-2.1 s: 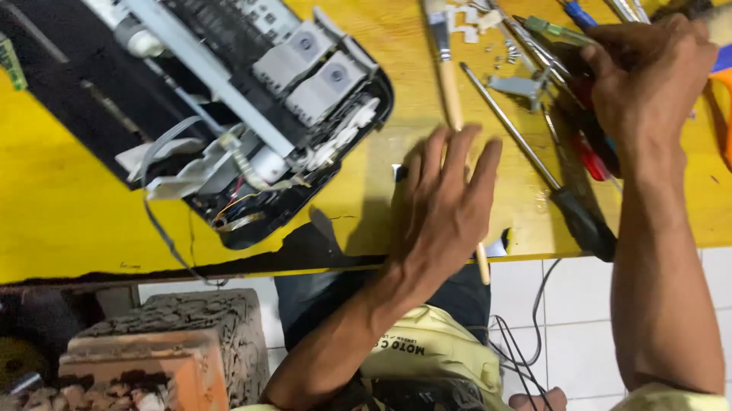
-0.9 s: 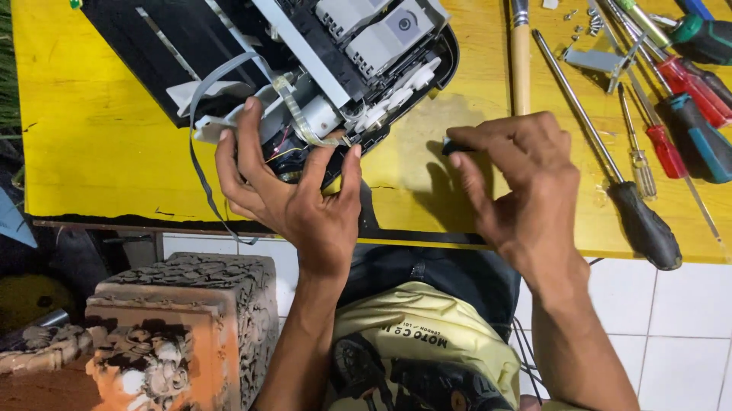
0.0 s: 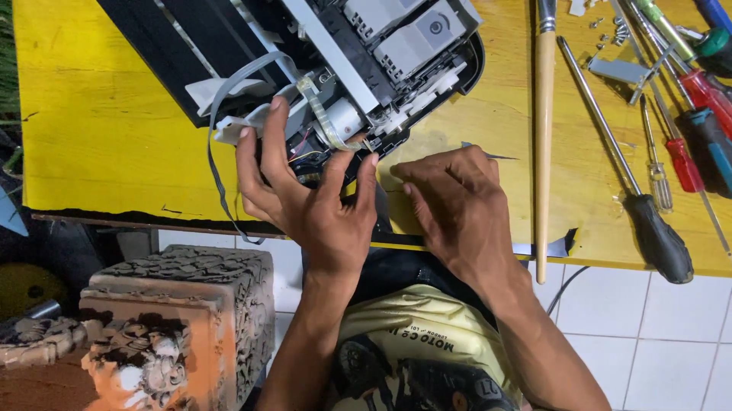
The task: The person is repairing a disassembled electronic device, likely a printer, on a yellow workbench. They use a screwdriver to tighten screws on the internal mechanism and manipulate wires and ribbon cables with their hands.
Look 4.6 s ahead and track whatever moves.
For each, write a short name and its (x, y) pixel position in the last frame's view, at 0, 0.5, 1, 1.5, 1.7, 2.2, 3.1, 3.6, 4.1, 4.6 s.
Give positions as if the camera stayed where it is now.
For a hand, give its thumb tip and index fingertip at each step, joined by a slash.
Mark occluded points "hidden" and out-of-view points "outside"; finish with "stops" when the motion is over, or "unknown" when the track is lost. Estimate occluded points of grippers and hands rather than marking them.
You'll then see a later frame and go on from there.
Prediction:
left hand: (370, 149)/(356, 156) (335, 145)/(354, 151) (334, 142)/(353, 151) (361, 147)/(358, 155) (363, 144)/(358, 151) (360, 142)/(352, 153) (328, 154)/(338, 156) (311, 171)/(316, 156) (325, 177)/(312, 165) (308, 171)/(335, 163)
right hand: (403, 186)/(399, 168) (382, 174)/(378, 151) (375, 172)/(374, 153) (401, 155)/(407, 137) (402, 146)/(394, 133) (402, 151)/(391, 139) (367, 160)/(377, 145) (359, 150)/(367, 145) (424, 138)/(439, 126) (378, 155)/(389, 163)

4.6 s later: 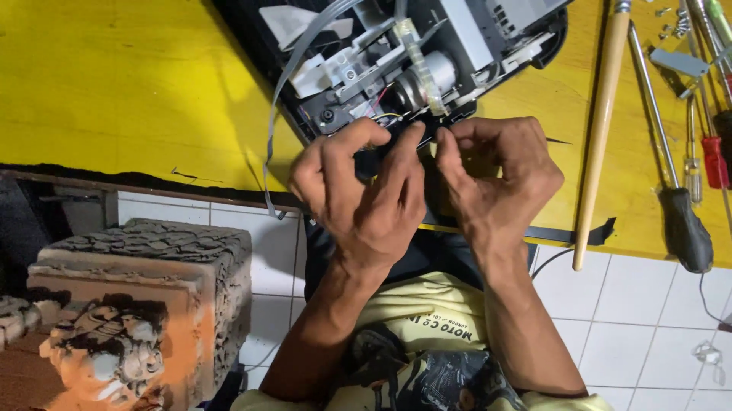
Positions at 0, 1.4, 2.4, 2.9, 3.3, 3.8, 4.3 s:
left hand: (390, 134)/(418, 127) (438, 115)/(431, 121) (449, 122)/(429, 122) (445, 120)/(424, 123) (434, 119)/(422, 128) (434, 121)/(421, 125) (440, 114)/(420, 126)
right hand: (443, 125)/(457, 136) (484, 131)/(464, 117) (491, 135)/(485, 132) (480, 131)/(457, 112) (483, 127)/(453, 110) (488, 134)/(463, 114) (487, 128)/(463, 108)

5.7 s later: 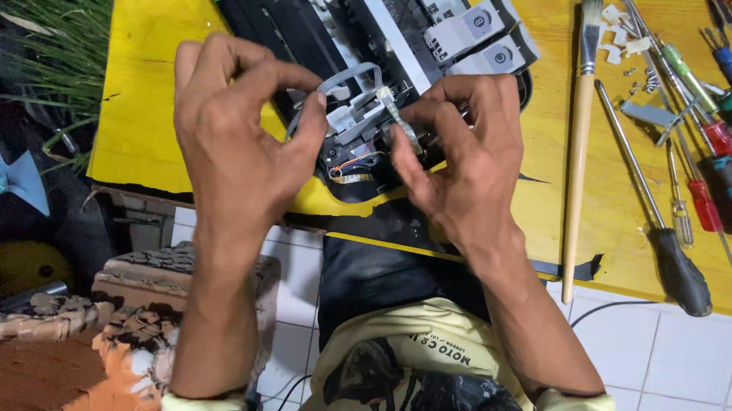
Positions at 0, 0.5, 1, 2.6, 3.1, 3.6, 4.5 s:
small clear-handled screwdriver: (679, 209) (679, 209) (679, 209) (679, 209) (679, 209) (683, 204) (689, 221)
gray ribbon cable with taped end: (349, 73) (370, 64) (383, 93) (409, 102) (366, 103) (373, 100) (386, 95)
left hand: (312, 88)/(312, 81) (342, 48)/(328, 15) (374, 100)/(381, 76) (369, 109)/(387, 91) (328, 107)/(344, 96) (453, 192)/(461, 146) (703, 173)/(690, 178)
right hand: (392, 117)/(413, 115) (412, 109)/(422, 115) (406, 105)/(421, 113) (406, 124)/(415, 121) (651, 236)/(629, 222) (701, 219)/(716, 219) (686, 234)/(724, 236)

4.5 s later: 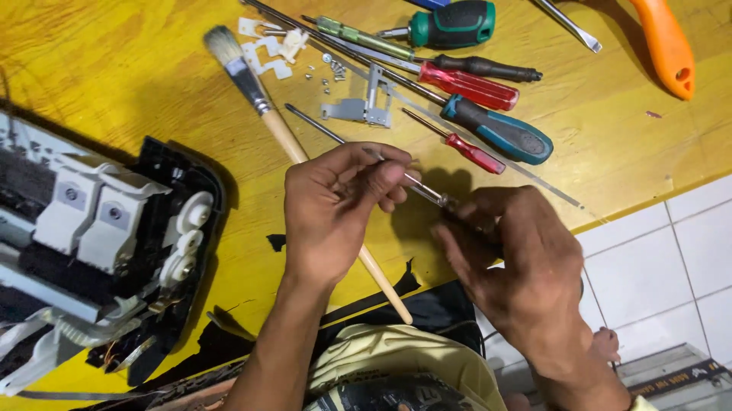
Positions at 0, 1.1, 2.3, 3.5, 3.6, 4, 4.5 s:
small clear-handled screwdriver: (440, 201) (205, 336) (85, 348) (82, 332) (82, 331) (87, 325) (103, 325)
gray ribbon cable with taped end: (23, 331) (23, 331) (76, 281) (70, 269) (80, 261) (92, 255) (61, 272)
left hand: (400, 165)/(396, 175) outside (56, 293)/(79, 289) (57, 292)/(82, 272) (71, 289)/(92, 264) (88, 290)/(101, 252) (66, 300)/(81, 266)
right hand: (438, 223)/(467, 210) (210, 364)/(209, 337) (144, 357)/(78, 367) (139, 347)/(78, 348) (139, 344)/(74, 347) (142, 346)/(88, 345) (121, 351)/(116, 320)

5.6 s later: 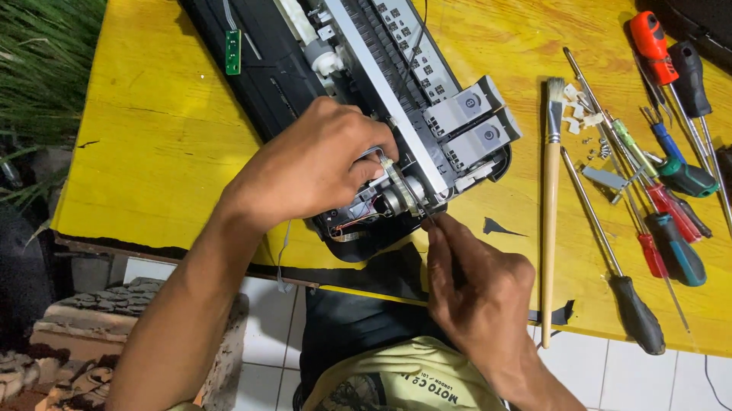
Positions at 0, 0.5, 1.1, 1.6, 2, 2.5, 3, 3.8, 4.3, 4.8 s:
small clear-handled screwdriver: (426, 213) (422, 217) (422, 214) (431, 212) (433, 217) (428, 217) (421, 214) (479, 220) (473, 230) (440, 211)
gray ribbon cable with taped end: (372, 152) (366, 153) (364, 153) (363, 157) (362, 157) (365, 155) (367, 160) (358, 156) (387, 162) (366, 151)
left hand: (378, 171)/(394, 158) (379, 171)/(392, 160) (380, 174)/(394, 157) (378, 170)/(389, 151) (379, 169)/(396, 151) (391, 170)/(389, 150) (386, 169)/(397, 156) (389, 163)/(384, 156) (376, 142)/(382, 167) (375, 147)/(375, 162)
right hand: (430, 238)/(430, 219) (425, 236)/(421, 221) (424, 235)/(420, 220) (450, 231)/(440, 217) (442, 237)/(433, 219) (428, 236)/(422, 231) (427, 229)/(416, 219) (486, 235)/(471, 224) (479, 245)/(465, 234) (447, 228)/(443, 228)

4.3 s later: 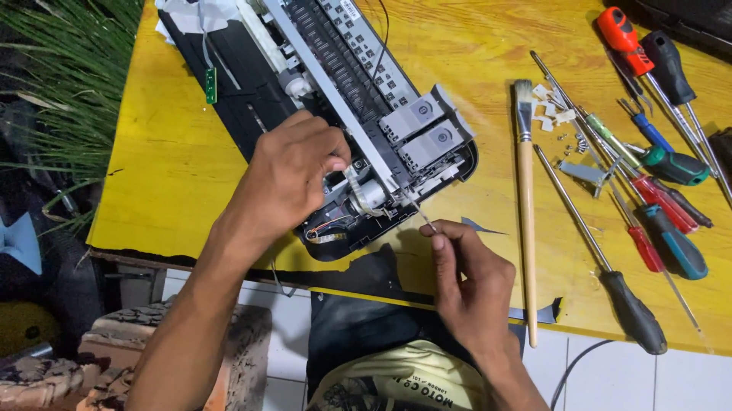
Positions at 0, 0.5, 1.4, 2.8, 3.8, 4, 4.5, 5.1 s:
small clear-handled screwdriver: (431, 226) (390, 208) (377, 219) (436, 248) (389, 216) (385, 214) (377, 213) (395, 226)
gray ribbon cable with taped end: (341, 167) (324, 159) (325, 169) (326, 165) (349, 174) (351, 178) (341, 189) (337, 189)
left hand: (329, 150)/(337, 172) (332, 155)/(332, 168) (341, 162)/(345, 169) (335, 159)/(337, 170) (344, 171)/(349, 187) (354, 175)/(352, 189) (355, 181)/(351, 197) (361, 178)/(357, 194)
right hand: (436, 240)/(426, 231) (397, 223)/(396, 223) (380, 236)/(372, 231) (439, 261)/(427, 256) (392, 229)/(392, 226) (388, 227)/(387, 222) (373, 228)/(375, 228) (409, 210)/(375, 231)

